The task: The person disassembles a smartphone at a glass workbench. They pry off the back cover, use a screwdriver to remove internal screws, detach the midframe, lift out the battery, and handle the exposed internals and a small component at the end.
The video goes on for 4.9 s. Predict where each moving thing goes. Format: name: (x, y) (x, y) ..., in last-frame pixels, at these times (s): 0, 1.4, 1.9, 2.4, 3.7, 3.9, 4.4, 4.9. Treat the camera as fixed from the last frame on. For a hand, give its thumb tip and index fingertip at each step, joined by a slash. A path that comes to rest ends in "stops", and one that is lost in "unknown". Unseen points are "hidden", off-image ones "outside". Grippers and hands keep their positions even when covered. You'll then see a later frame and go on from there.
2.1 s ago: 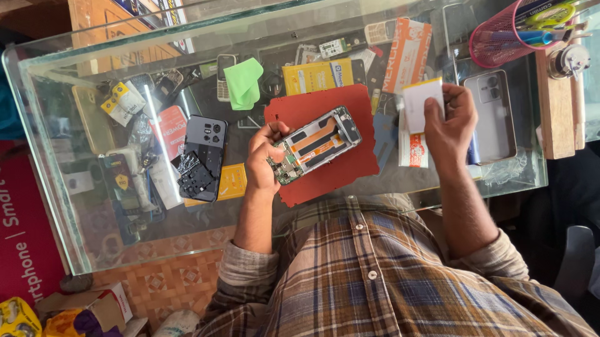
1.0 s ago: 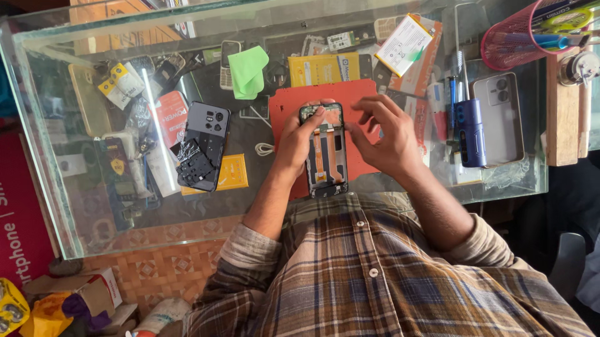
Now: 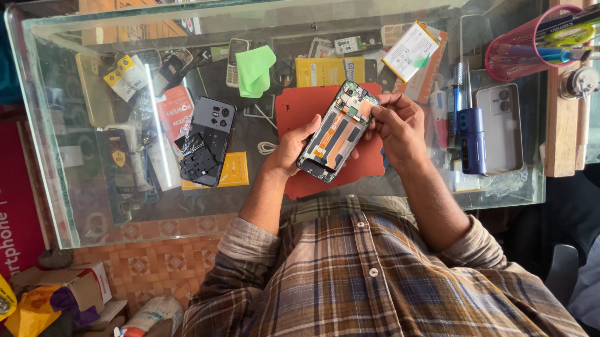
opened smartphone with black screen: (338, 131) (334, 131) (340, 131) (342, 130) (314, 106) (314, 109) (314, 110) (318, 119)
left hand: (314, 114)/(348, 128) (315, 116)/(346, 132) (326, 124)/(350, 133) (325, 127)/(346, 125) (306, 126)/(330, 95) (310, 127)/(329, 94) (312, 127)/(327, 97) (311, 106)/(307, 92)
right hand: (378, 108)/(379, 101) (355, 119)/(369, 102) (352, 117)/(369, 99) (353, 120)/(351, 109) (329, 165)/(335, 133) (334, 163)/(338, 138) (336, 162)/(338, 139) (375, 141)/(367, 131)

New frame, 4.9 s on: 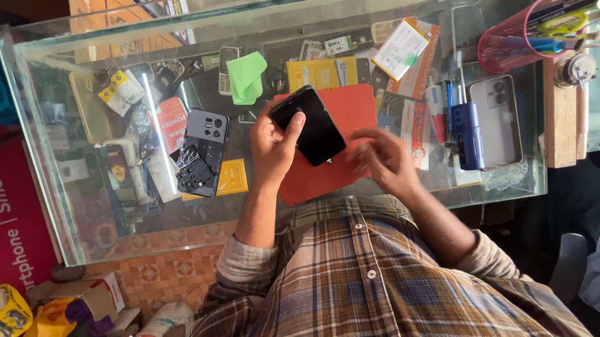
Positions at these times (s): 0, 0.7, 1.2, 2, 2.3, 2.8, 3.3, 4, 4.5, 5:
opened smartphone with black screen: (308, 125) (315, 120) (313, 122) (330, 116) (332, 116) (333, 121) (333, 122) (338, 120) (336, 122) (320, 119)
small thin metal pry blade: hidden hidden hidden hidden hidden (595, 76) (595, 77) outside outside (381, 112)
left hand: (301, 114)/(296, 99) (304, 111)/(298, 91) (301, 113)/(293, 94) (359, 120)/(314, 89) (359, 114)/(321, 94) (360, 120)/(322, 101) (360, 122)/(323, 102) (365, 122)/(327, 100) (364, 121)/(326, 100) (350, 122)/(305, 108)
right hand: (368, 144)/(360, 134) (483, 121)/(493, 119) (461, 128)/(479, 118) (466, 121)/(482, 114) (531, 107)/(539, 103) (598, 85)/outside outside outside outside (404, 106)/(413, 92)

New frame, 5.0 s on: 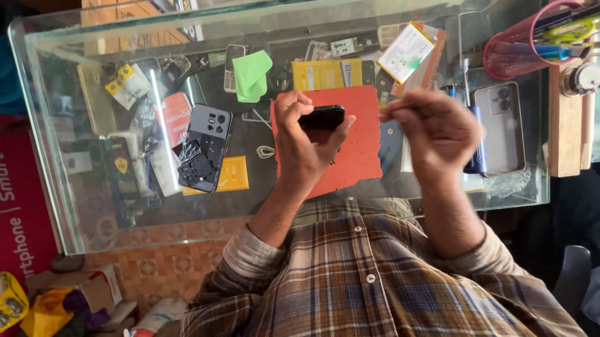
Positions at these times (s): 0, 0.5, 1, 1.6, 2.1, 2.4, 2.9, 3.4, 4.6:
opened smartphone with black screen: (322, 118) (325, 115) (326, 115) (326, 120) (324, 119) (325, 120) (326, 121) (324, 134) (360, 179)
small thin metal pry blade: (382, 112) (353, 110) (352, 109) (351, 113) (349, 112) (350, 111) (353, 112) (370, 109) (398, 170)
left hand: (352, 122)/(308, 105) (351, 118)/(315, 105) (350, 117)/(311, 103) (352, 124)/(309, 109) (351, 122)/(309, 109) (353, 124)/(310, 111) (352, 121)/(311, 113) (357, 128)/(305, 102) (398, 180)/(346, 157)
right hand: (407, 107)/(415, 94) (364, 116)/(375, 111) (359, 116)/(372, 118) (351, 119)/(367, 130) (351, 115)/(366, 129) (349, 118)/(365, 131) (363, 112)/(381, 120) (390, 111)/(397, 110) (428, 185)/(445, 175)

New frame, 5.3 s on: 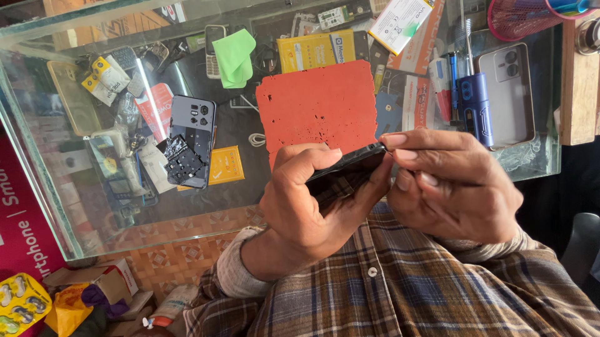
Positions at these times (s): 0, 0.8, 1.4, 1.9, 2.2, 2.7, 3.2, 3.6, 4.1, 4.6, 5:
opened smartphone with black screen: (345, 169) (347, 165) (329, 133) (323, 128) (322, 128) (315, 129) (290, 131) (303, 123) (306, 123) (312, 121) (332, 119)
small thin metal pry blade: (388, 150) (389, 149) (360, 125) (351, 124) (351, 129) (343, 128) (317, 130) (331, 119) (336, 119) (340, 119) hidden
left hand: (389, 165)/(326, 150) (393, 167)/(330, 149) (364, 133)/(317, 120) (353, 130)/(312, 118) (353, 130)/(329, 131) (342, 135)/(325, 135) (325, 136)/(299, 137) (327, 126)/(317, 118) (335, 126)/(323, 117) (342, 128)/(333, 117) (351, 120)/(352, 117)
right hand: (400, 163)/(418, 174) (414, 153)/(440, 160) (378, 120)/(393, 122) (366, 122)/(380, 125) (365, 126)/(379, 126) (355, 128)/(370, 128) (331, 123)/(342, 123) (339, 121)/(356, 124) (348, 117)/(363, 114) (350, 123)/(367, 125) (375, 126)/(397, 128)

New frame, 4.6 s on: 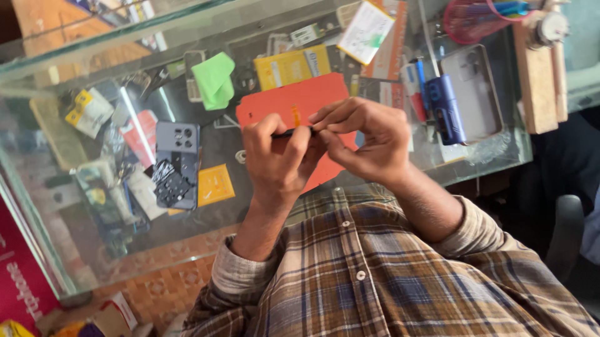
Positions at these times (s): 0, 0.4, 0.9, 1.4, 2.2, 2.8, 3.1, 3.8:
opened smartphone with black screen: (289, 134) (307, 130) (316, 136) (286, 163) (263, 215) (273, 182) (317, 157) (345, 156)
left hand: (318, 138)/(307, 128) (326, 129)/(325, 127) (338, 137)/(330, 135) (316, 167)/(292, 163) (288, 197)/(242, 211) (302, 166)/(258, 172) (341, 143)/(308, 145) (365, 140)/(333, 139)
right hand: (323, 132)/(339, 133) (346, 133)/(366, 132) (355, 145)/(373, 144) (307, 169)/(318, 179) (290, 209)/(294, 198) (486, 169)/(456, 175) (397, 193)/(394, 199) (384, 200)/(392, 187)

